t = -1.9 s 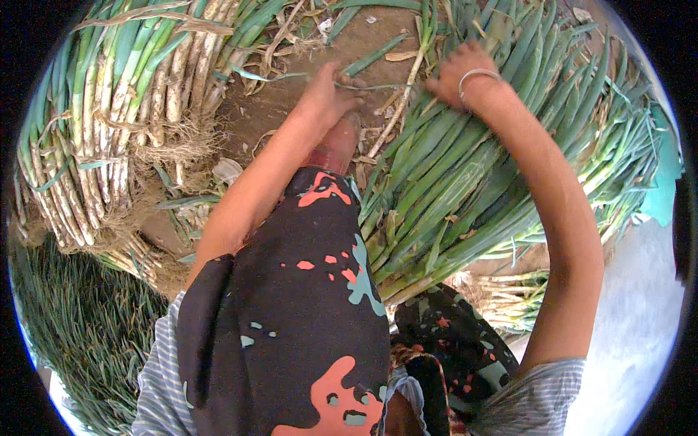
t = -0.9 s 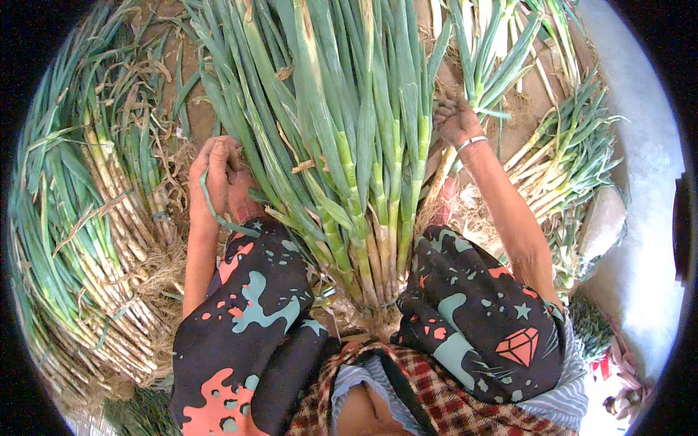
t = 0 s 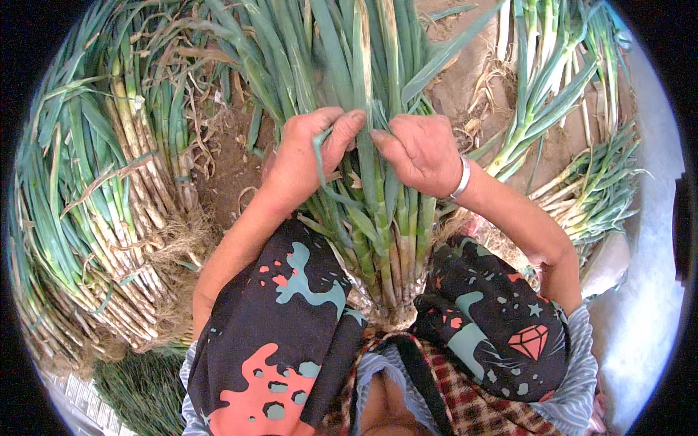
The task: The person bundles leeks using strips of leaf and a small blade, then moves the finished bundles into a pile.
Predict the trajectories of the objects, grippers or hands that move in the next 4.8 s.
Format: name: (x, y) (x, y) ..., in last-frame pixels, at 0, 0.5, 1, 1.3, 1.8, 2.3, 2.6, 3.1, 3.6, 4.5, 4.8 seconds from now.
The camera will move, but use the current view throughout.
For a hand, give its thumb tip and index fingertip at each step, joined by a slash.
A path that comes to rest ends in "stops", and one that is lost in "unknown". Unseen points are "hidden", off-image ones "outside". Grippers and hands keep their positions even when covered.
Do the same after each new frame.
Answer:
large bundle of leeks: (360, 142) (360, 142) (373, 179) (379, 155) (387, 140) (402, 104) (389, 125) (383, 142) (383, 155) (382, 168) (372, 141)
long green leaf strip: (323, 174) (228, 137) (344, 119) (329, 116) (402, 130) (430, 121) (419, 118) (389, 106) (416, 103) (280, 76) (398, 103)
left hand: (354, 118)/(346, 131) (273, 136)/(282, 138) (413, 151)/(406, 140) (415, 135)/(398, 130) (406, 140)/(407, 122) (437, 118)/(424, 142) (400, 75)/(382, 132) (384, 91)/(383, 82) (389, 133)/(397, 130) (394, 142)/(392, 140) (366, 62)/(368, 103)
right hand: (375, 141)/(400, 148) (515, 134)/(512, 124) (374, 151)/(378, 147) (366, 172)/(368, 160) (435, 90)/(427, 108) (448, 86)/(464, 116) (466, 93)/(484, 115) (335, 209)/(338, 214) (278, 243)/(270, 227) (312, 63)/(317, 55) (430, 123)/(425, 114)

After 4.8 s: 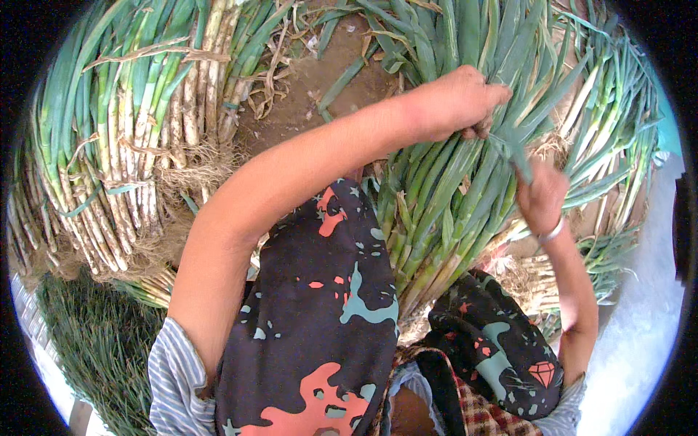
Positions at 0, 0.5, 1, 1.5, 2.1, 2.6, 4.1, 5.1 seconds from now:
large bundle of leeks: (458, 158) (470, 181) (454, 191) (466, 167) (463, 166) stops
long green leaf strip: (504, 140) (403, 121) (428, 101) (486, 134) (478, 131) (474, 126) stops
left hand: (510, 97)/(488, 128) (487, 162)/(485, 157) (477, 167)/(477, 161) (477, 70)/(450, 95) stops
right hand: (512, 167)/(513, 158) (407, 241)/(394, 219) (447, 88)/(444, 81) (499, 166)/(487, 168) (494, 137)/(497, 130) (488, 137)/(489, 129) (478, 141)/(486, 129) (479, 143)/(486, 134)

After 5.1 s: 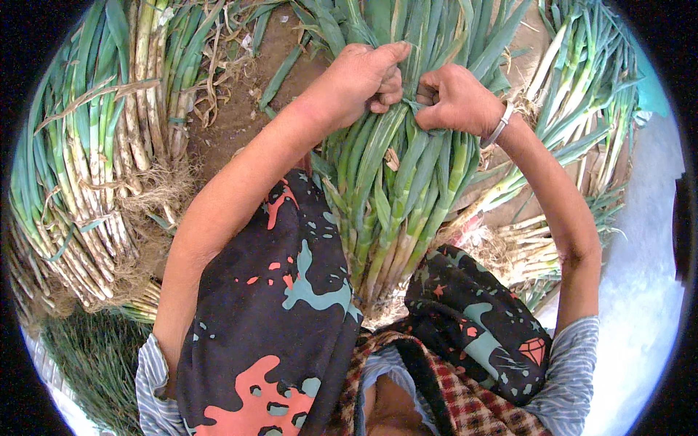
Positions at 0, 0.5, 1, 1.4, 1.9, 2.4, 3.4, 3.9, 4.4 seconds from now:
large bundle of leeks: (404, 147) (390, 143) (401, 133) (403, 138) (402, 138) (399, 139) (397, 136) (401, 143) (401, 169)
long green leaf strip: (410, 104) (382, 123) (418, 98) (395, 72) (398, 86) (394, 92) (393, 94) (410, 93) (386, 90)
left hand: (406, 45)/(382, 76) (406, 46)/(386, 79) (400, 75)/(396, 84) (411, 94)/(404, 90) (391, 74)/(387, 72) (386, 93)/(396, 68) (323, 94)/(324, 86) (384, 104)/(365, 97) (358, 104)/(347, 96)
right hand: (424, 118)/(433, 107) (406, 130)/(404, 119) (393, 21)/(396, 23) (413, 67)/(402, 56) (417, 90)/(410, 83) (403, 99)/(403, 99) (443, 97)/(457, 101) (445, 95)/(453, 97) (437, 88)/(452, 89)

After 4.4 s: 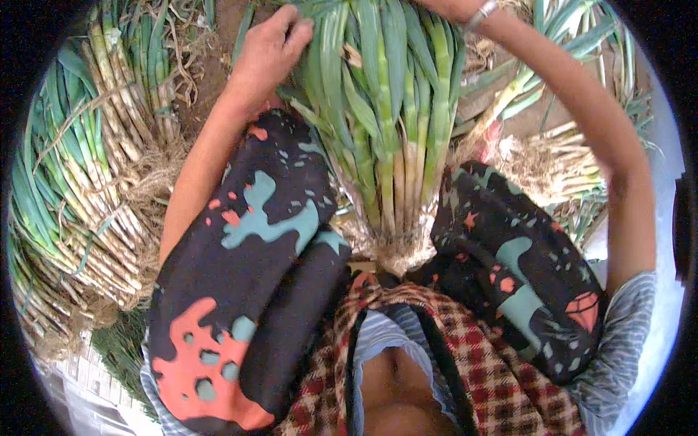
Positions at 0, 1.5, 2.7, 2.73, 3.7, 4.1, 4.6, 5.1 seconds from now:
large bundle of leeks: (382, 76) (329, 86) hidden hidden hidden outside outside hidden
long green leaf strip: (333, 4) (259, 7) hidden hidden hidden hidden hidden hidden
left hand: (308, 26)/(298, 25) (244, 85)/(285, 67) unknown
right hand: outside (428, 60)/(407, 74) unknown

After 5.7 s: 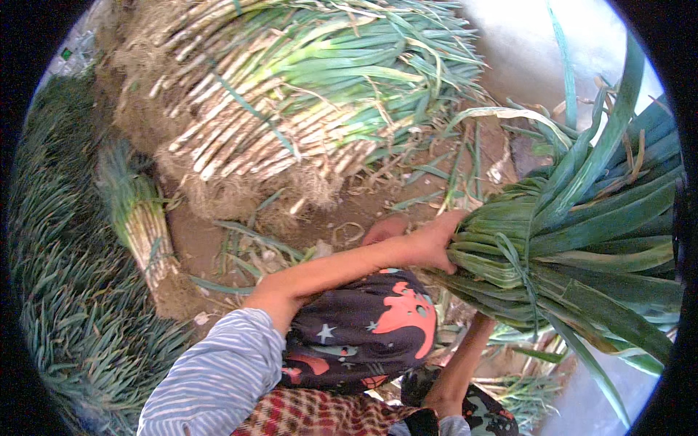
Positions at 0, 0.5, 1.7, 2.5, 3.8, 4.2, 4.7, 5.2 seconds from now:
large bundle of leeks: (540, 251) (561, 263) (568, 183) (528, 109) (499, 72) stops
long green leaf strip: (523, 267) (560, 289) (611, 195) hidden (500, 40) (500, 40) hidden hidden
left hand: (456, 270)/(475, 220) (476, 277)/(499, 228) (519, 224)/(529, 172) (526, 105)/(529, 89) (488, 151)/(492, 133) (468, 213)/(464, 214) (436, 224)/(433, 223) (349, 94)/(347, 99)

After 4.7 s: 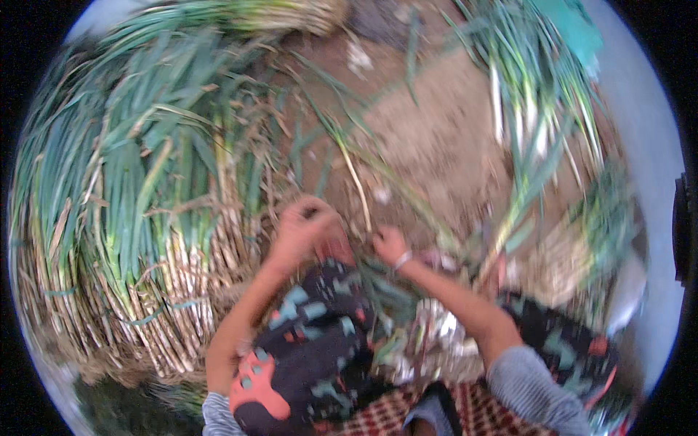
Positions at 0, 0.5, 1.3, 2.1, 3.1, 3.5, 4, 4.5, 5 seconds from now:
single thick leek: (515, 213) (507, 205) (489, 219) (324, 255) (221, 277) (230, 211) (262, 289) (322, 269) (354, 269)
outer leek leaf with pale sheath: hidden hidden hidden (346, 281) (445, 370) (516, 409) hidden hidden hidden
left hand: (331, 216)/(331, 216) (135, 298)/(142, 292) (372, 303)/(371, 280) (300, 243)/(314, 229) (143, 190)/(170, 189) (146, 178)/(174, 170) (77, 227)/(131, 228) (206, 213)/(243, 165) (278, 210)/(312, 186)
right hand: (373, 238)/(376, 237) (474, 253)/(478, 254) (465, 286)/(452, 288) (344, 332)/(351, 302) (426, 401)/(429, 396) (489, 429)/(490, 425) (386, 400)/(383, 371) (383, 370)/(386, 343) (360, 359)/(367, 324)

